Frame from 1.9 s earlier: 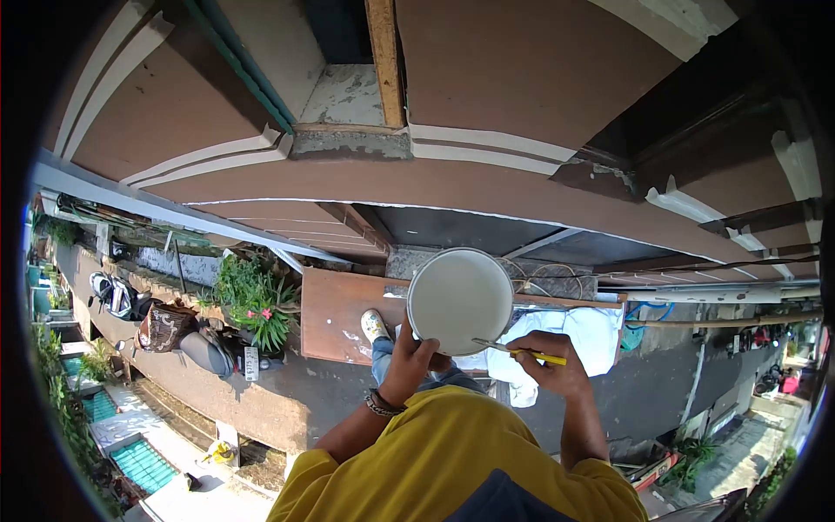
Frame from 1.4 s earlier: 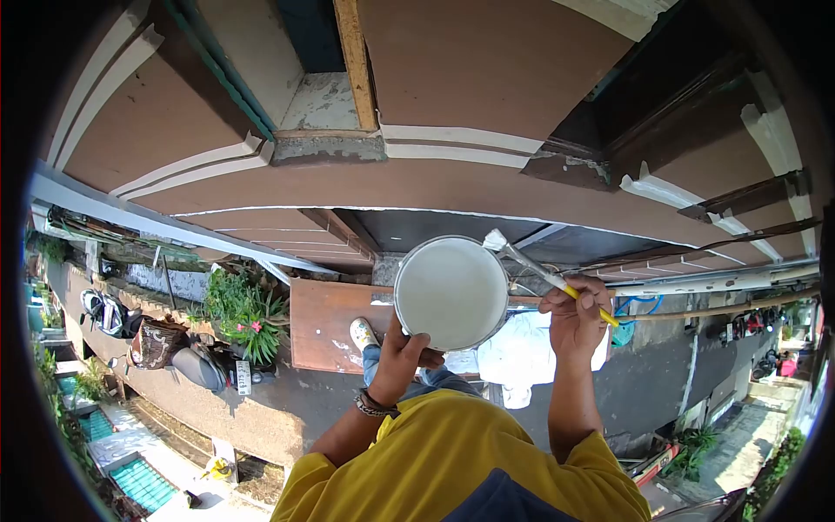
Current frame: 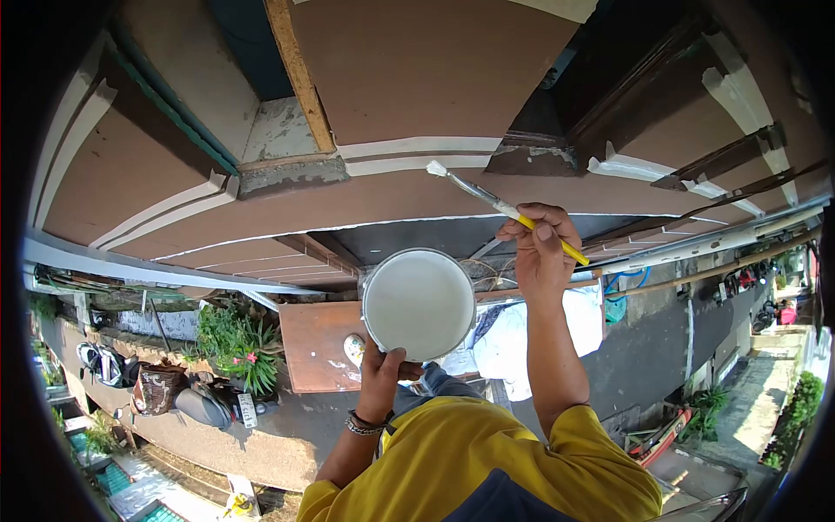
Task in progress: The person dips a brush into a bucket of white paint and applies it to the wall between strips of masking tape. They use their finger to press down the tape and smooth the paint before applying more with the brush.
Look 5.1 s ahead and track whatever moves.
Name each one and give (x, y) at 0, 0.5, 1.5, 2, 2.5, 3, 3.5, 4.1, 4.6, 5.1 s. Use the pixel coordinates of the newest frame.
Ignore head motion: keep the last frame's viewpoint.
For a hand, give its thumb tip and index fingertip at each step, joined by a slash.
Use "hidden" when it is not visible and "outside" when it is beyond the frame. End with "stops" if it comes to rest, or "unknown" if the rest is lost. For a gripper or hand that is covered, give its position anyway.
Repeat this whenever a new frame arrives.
small bucket of white paint: (419, 305) (416, 309) (400, 309) (398, 311) (394, 312) (391, 318) (391, 319) (392, 323) (374, 330) (327, 330)
yellow-handled paintbrush: (509, 210) (477, 242) (471, 262) (461, 214) (452, 193) (473, 195) (521, 202) (510, 208) (519, 256) (447, 263)
left hand: (399, 350)/(395, 326) (397, 352)/(395, 333) (382, 353)/(378, 330) (382, 358)/(377, 334) (378, 358)/(372, 334) (376, 363)/(370, 339) (375, 363)/(371, 341) (378, 365)/(375, 345) (348, 366)/(351, 344) (303, 358)/(309, 340)
right hand: (544, 228)/(526, 209) (497, 235)/(494, 167) (499, 249)/(489, 175) (502, 219)/(484, 183) (487, 201)/(472, 191) (506, 206)/(492, 194) (551, 212)/(537, 199) (546, 221)/(530, 206) (537, 300)/(525, 257) (415, 298)/(452, 249)

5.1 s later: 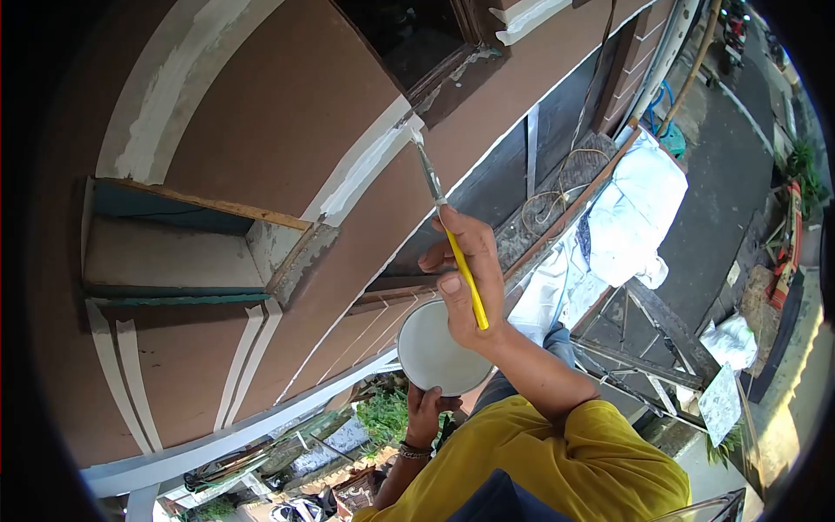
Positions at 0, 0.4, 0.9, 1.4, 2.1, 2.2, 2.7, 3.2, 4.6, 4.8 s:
yellow-handled paintbrush: (447, 227) (431, 220) (435, 220) (448, 212) (446, 218) (440, 211) (429, 215) (435, 216) (393, 282) (444, 219)
right hand: (443, 278)/(443, 212) (420, 263)/(429, 202) (417, 266)/(428, 207) (436, 249)/(444, 192) (430, 252)/(440, 194) (424, 243)/(434, 187) (414, 255)/(423, 192) (423, 258)/(430, 197) (390, 322)/(385, 265) (433, 258)/(438, 202)

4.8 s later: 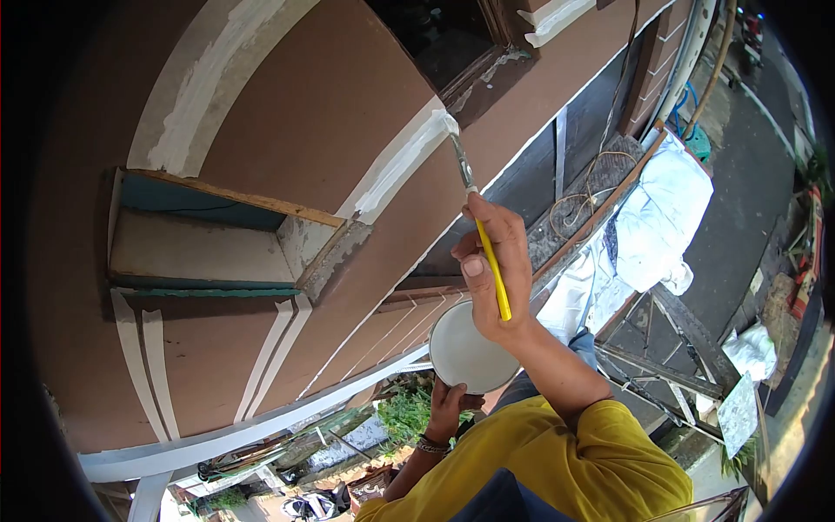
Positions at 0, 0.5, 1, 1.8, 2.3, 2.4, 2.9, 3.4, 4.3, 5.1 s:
yellow-handled paintbrush: (479, 218) (457, 220) (432, 254) (451, 211) (451, 195) (441, 202) (447, 203) (441, 186) stops
right hand: (468, 256)/(473, 201) (445, 257)/(450, 202) (425, 297)/(423, 242) (465, 198)/(447, 199) (464, 183)/(449, 182) (446, 193)/(434, 192) (456, 186)/(443, 196) (453, 165)/(441, 179) (444, 159)/(431, 176) (446, 159)/(435, 176)

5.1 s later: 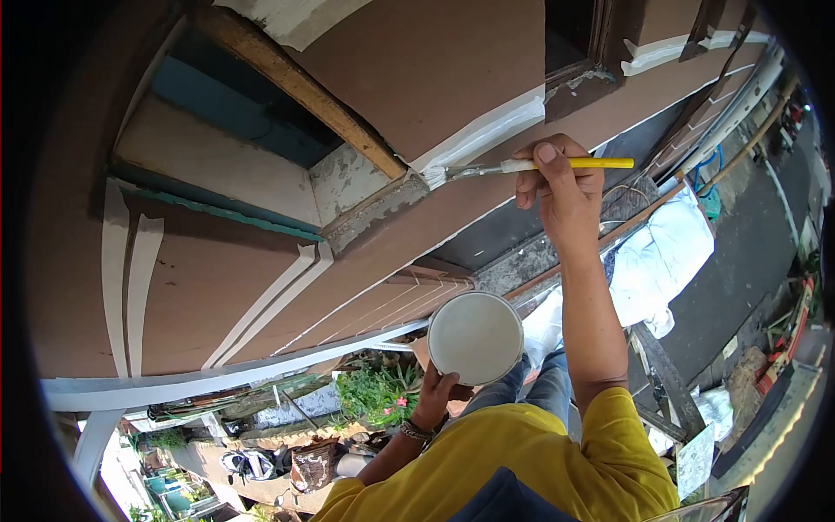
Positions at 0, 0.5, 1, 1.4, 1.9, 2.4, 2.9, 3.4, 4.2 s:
small bucket of white paint: (475, 338) (473, 340) (473, 338) (474, 338) (476, 336) (481, 334) (485, 336) (477, 343) (446, 378)
yellow-handled paintbrush: (528, 166) (526, 168) (576, 146) (587, 157) (567, 165) (579, 160) (641, 138) (524, 313) (371, 298)
left hand: (454, 375)/(452, 353) (451, 376)/(449, 354) (452, 375)/(451, 356) (454, 375)/(453, 358) (455, 372)/(454, 355) (464, 372)/(461, 354) (476, 375)/(473, 358) (480, 383)/(463, 366) (458, 410)/(447, 399)
right hand: (545, 145)/(523, 158) (541, 146)/(519, 160) (601, 133)/(576, 140) (609, 153)/(591, 147) (585, 162)/(565, 155) (597, 161)/(577, 152) (666, 143)/(650, 130) (529, 308)/(522, 312) (375, 294)/(308, 270)

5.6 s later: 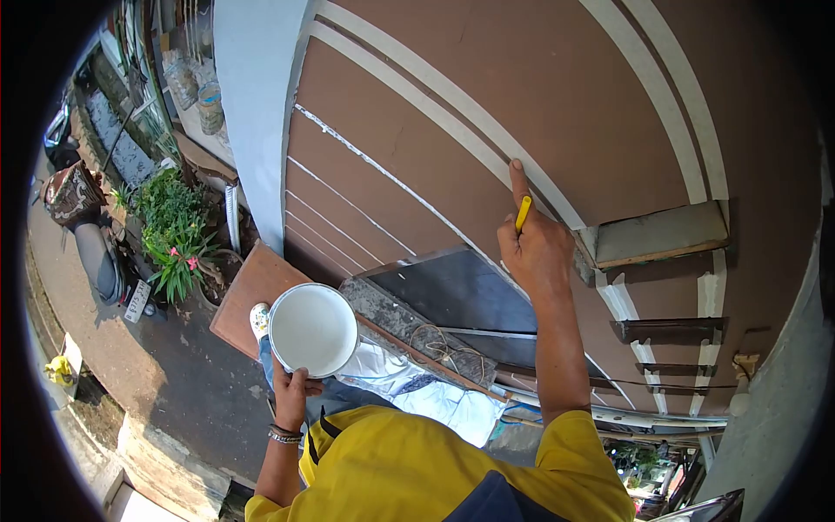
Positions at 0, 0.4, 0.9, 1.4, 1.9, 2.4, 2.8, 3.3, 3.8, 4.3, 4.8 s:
small bucket of white paint: (312, 330) (296, 332) (274, 326) (262, 325) (247, 318) (248, 316) (251, 313) (247, 313) (249, 313) (262, 313) (276, 311)
yellow-handled paintbrush: (519, 224) (479, 188) (443, 155) (386, 109) (340, 73) (328, 77) (327, 74) (314, 72) (352, 95) (412, 150) (487, 213)
left hand: (301, 370)/(280, 344) (287, 372)/(265, 346) (268, 368)/(245, 344) (257, 368)/(241, 345) (242, 361)/(223, 339) (243, 358)/(225, 335) (245, 357)/(227, 334) (240, 357)/(222, 334) (242, 356)/(226, 333) (253, 355)/(239, 332) (265, 351)/(259, 333)
right hand: (513, 220)/(521, 162) (474, 190)/(476, 126) (434, 155)/(438, 88) (379, 117)/(388, 54) (335, 78)/(341, 26) (325, 83)/(328, 30) (324, 78)/(327, 27) (310, 78)/(321, 28) (346, 104)/(357, 42) (412, 164)/(419, 88) (477, 217)/(500, 151)

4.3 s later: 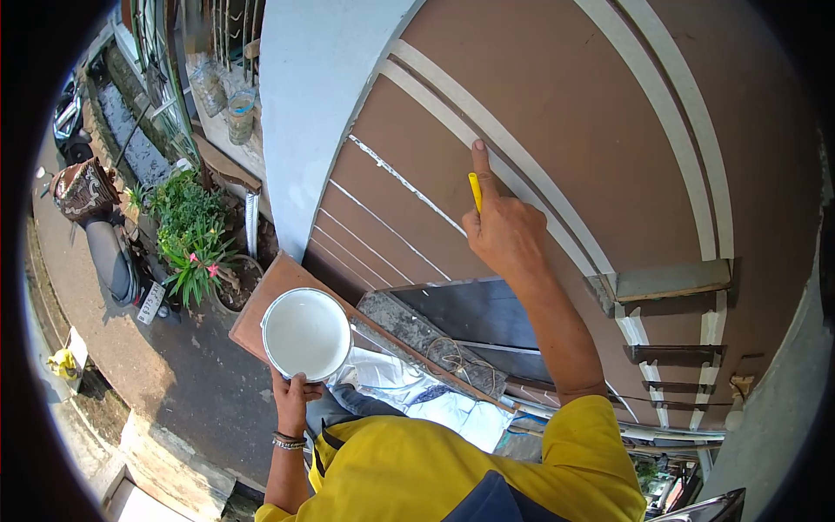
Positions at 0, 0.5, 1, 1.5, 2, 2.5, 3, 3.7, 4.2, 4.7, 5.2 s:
small bucket of white paint: (307, 335) (321, 333) (344, 336) (370, 336) (382, 335) (372, 334) (361, 336) (344, 329) (331, 328) (319, 329) (308, 328)
yellow-handled paintbrush: (479, 204) (537, 261) (574, 305) (607, 334) (689, 313) (683, 298) (680, 254) (634, 149) (572, 52) outside outside
left hand: (299, 376)/(281, 353) (311, 372)/(302, 353) (334, 371)/(324, 352) (357, 370)/(345, 349) (366, 369)/(351, 345) (355, 368)/(347, 349) (347, 373)/(331, 348) (331, 369)/(310, 341) (322, 367)/(296, 338) (312, 370)/(283, 343) (304, 370)/(270, 348)
right hand: (477, 215)/(488, 145) (526, 262)/(553, 209) (569, 302)/(592, 262) (601, 328)/(623, 297) (684, 302)/(719, 269) (680, 289)/(713, 253) (673, 248)/(709, 195) (621, 143)/(659, 69) (562, 54)/outside outside outside

